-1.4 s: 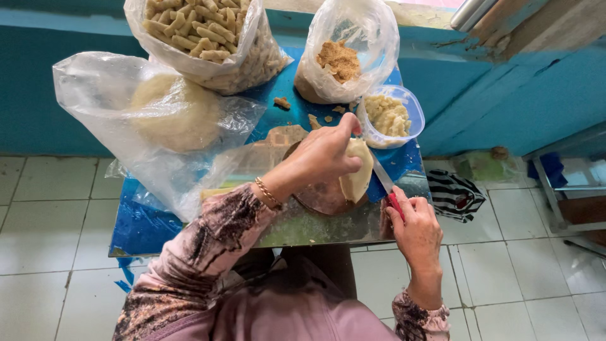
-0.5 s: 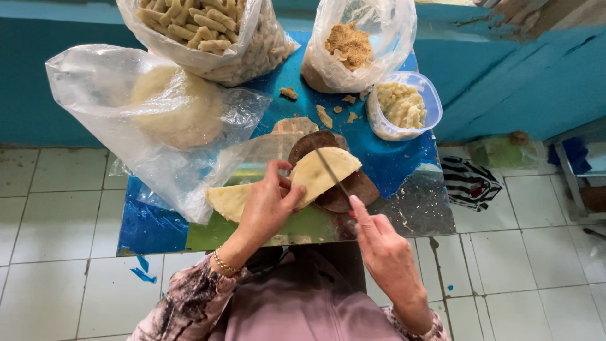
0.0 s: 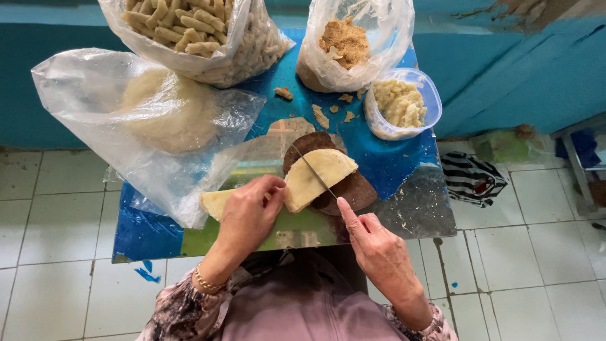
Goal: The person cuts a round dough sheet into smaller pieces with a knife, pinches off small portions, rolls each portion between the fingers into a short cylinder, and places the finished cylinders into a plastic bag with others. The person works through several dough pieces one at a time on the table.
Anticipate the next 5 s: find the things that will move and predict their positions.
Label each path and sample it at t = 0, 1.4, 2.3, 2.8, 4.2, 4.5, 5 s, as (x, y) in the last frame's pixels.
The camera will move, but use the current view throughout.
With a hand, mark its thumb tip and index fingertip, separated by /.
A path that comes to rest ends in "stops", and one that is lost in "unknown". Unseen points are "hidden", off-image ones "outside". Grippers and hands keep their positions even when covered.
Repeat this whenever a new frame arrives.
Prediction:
red-handled knife: (334, 197) (329, 196) (335, 200) (329, 196) (366, 206) stops
stack of dough sheets: (317, 176) (320, 175) (324, 172) (323, 171) (320, 175) (321, 173) (284, 189)
left hand: (285, 192)/(280, 183) (305, 197)/(331, 169) (306, 197)/(330, 166) (307, 193)/(334, 166) (312, 192)/(296, 172) (303, 195)/(291, 154) (291, 194)/(288, 152)
right hand: (351, 231)/(341, 198) (356, 236)/(341, 199) (368, 240)/(346, 200) (350, 218)/(329, 181) (328, 168)/(345, 153) (339, 174)/(343, 139) (388, 187)/(385, 160)

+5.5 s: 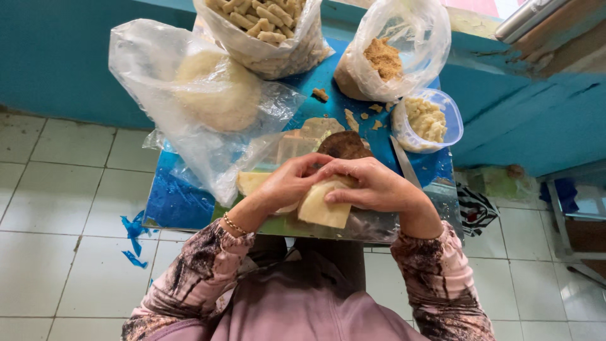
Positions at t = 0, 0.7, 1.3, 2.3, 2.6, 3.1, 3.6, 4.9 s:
red-handled knife: (412, 177) (412, 177) (412, 177) (412, 177) (412, 177) (418, 183) (422, 186) (393, 181)
stack of dough sheets: (327, 202) (312, 202) (305, 128) (303, 113) stops
stack of dough sheets: (255, 183) (255, 183) (255, 183) (279, 191) (299, 196) (365, 168) (364, 160) (370, 162)
left hand: (329, 173)/(336, 164) (310, 161)/(327, 181) (317, 139)/(325, 98) (278, 196)/(272, 171) (290, 210)/(290, 179) (351, 162)/(342, 148) (331, 175)/(335, 154) (330, 157)/(338, 142)
right hand: (327, 200)/(318, 181) (310, 189)/(301, 177) (338, 148)/(332, 140) (306, 180)/(305, 164) (300, 218)/(296, 181) (384, 153)/(387, 144) (420, 209)/(427, 192) (385, 224)/(383, 188)

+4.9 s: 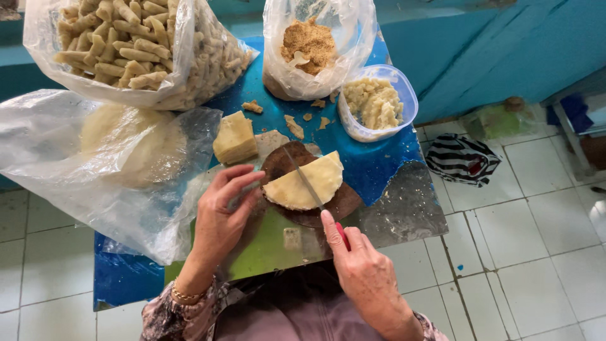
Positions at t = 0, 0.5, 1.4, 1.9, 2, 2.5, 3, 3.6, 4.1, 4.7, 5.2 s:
red-handled knife: (324, 211) (326, 207) (327, 209) (323, 203) (336, 222) (337, 226) (369, 266) (388, 198) stops
stack of dough sheets: (306, 184) (320, 180) (319, 180) (315, 183) (317, 182) (318, 182) (316, 182) (311, 183) (244, 211) (236, 249) (167, 324)
left hand: (259, 193)/(263, 173) (299, 206)/(304, 189) (300, 195)/(323, 171) (295, 197)/(322, 175) (297, 201)/(323, 177) (296, 199)/(322, 176) (299, 195)/(323, 174) (295, 192)/(282, 174) (234, 218)/(221, 194) (221, 240)/(224, 209) outside/(129, 283)
right hand: (344, 244)/(328, 209) (343, 248)/(332, 208) (348, 249)/(333, 207) (348, 244)/(328, 204) (362, 265)/(339, 220) (364, 273)/(341, 230) (396, 309)/(378, 268) (338, 194)/(338, 163) (320, 184)/(323, 160) (232, 260)/(219, 231) (191, 280)/(188, 257)

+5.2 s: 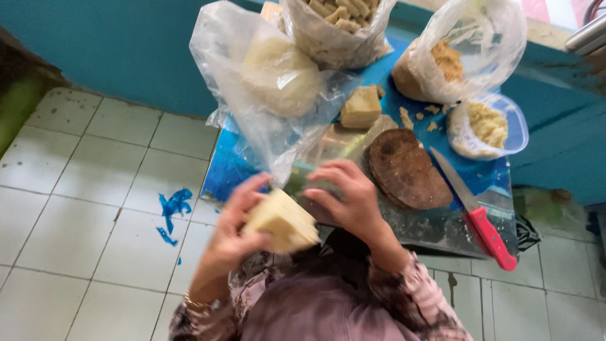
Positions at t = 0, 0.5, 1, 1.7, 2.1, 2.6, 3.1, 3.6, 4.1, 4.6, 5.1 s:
red-handled knife: (473, 208) (473, 208) (473, 208) (473, 208) (473, 208) (473, 208) (476, 208) (490, 195) (506, 179) stops
stack of dough sheets: (361, 107) (361, 107) (361, 107) (361, 107) (361, 107) (361, 107) (361, 107) (359, 108) (357, 110) (356, 114) (339, 122)
stack of dough sheets: (280, 224) (178, 199) (100, 306) (167, 284) (272, 181) (290, 145) (287, 141) stops
large clear plastic bag with dough: (268, 87) (264, 74) (232, 140) (231, 137) (229, 140) (225, 127) (215, 119) stops
left hand: (271, 236)/(269, 176) (159, 214)/(155, 177) (69, 320)/(91, 238) (117, 291)/(179, 229) (245, 180)/(252, 168) (281, 135)/(291, 111) (199, 134)/(189, 120) (390, 121)/(389, 115) (370, 120)/(390, 91) (368, 124)/(362, 100) (355, 116)/(348, 84)
right hand: (310, 197)/(315, 177) (252, 136)/(250, 135) (261, 270)/(264, 263) (250, 236)/(257, 231) (229, 253)/(236, 251) (212, 263)/(212, 252) (475, 232)/(487, 213) (486, 220)/(492, 205) (437, 197)/(450, 174) (444, 164)/(456, 141) (428, 148)/(430, 128)

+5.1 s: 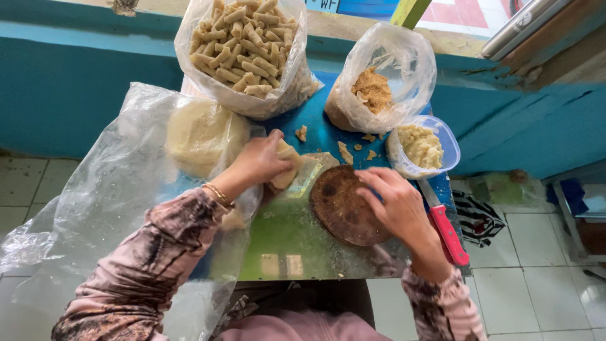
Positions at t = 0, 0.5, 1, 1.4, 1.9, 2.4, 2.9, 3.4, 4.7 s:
rounded wooden cutting board: (348, 206) (348, 206) (348, 206) (348, 206) (348, 206) (348, 206) (348, 206) (368, 223) (428, 222)
stack of dough sheets: (283, 165) (275, 157) stops
single thin dough wrapper: hidden hidden hidden hidden (283, 156) (329, 221) (363, 203) (314, 222) (314, 228)
left hand: (292, 162)/(281, 132) (258, 155)/(259, 141) (293, 262)/(297, 253) (298, 233)/(302, 227) (275, 191)/(267, 173) (321, 211)/(327, 210) (344, 203)/(356, 195) (296, 234)/(309, 223) (418, 255)/(424, 241)
right hand: (360, 192)/(359, 173) (286, 156)/(289, 150) (280, 160)/(278, 157) (274, 164)/(278, 156) (292, 148)/(289, 149) (346, 214)/(340, 196) (380, 212)/(372, 200) (373, 269)/(389, 232) (475, 232)/(473, 220)

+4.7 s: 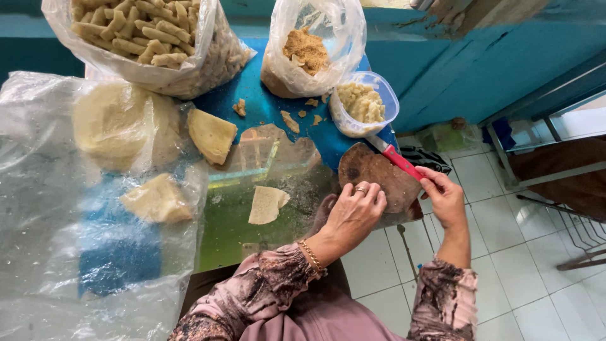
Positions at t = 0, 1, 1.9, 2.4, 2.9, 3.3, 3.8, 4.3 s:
red-handled knife: (389, 152) (383, 153) (464, 237) (457, 234) (466, 206) (414, 194) (405, 188) (392, 170)
rounded wooden cutting board: (379, 177) (382, 175) (377, 175) (372, 177) (370, 182) (365, 183) (371, 185) (371, 185)
left hand: (372, 209)/(376, 194) (369, 214)/(378, 191) (367, 207)/(375, 188) (363, 216)/(370, 196) (388, 214)/(399, 166) (357, 220)/(389, 213) (368, 141)/(375, 117) (336, 158)/(351, 135)
right hand: (421, 178)/(418, 167) (405, 180)/(411, 163) (494, 279)/(504, 269) (485, 272)/(495, 260) (484, 246)/(494, 235) (431, 227)/(440, 214) (417, 222)/(426, 209) (399, 197)/(412, 177)

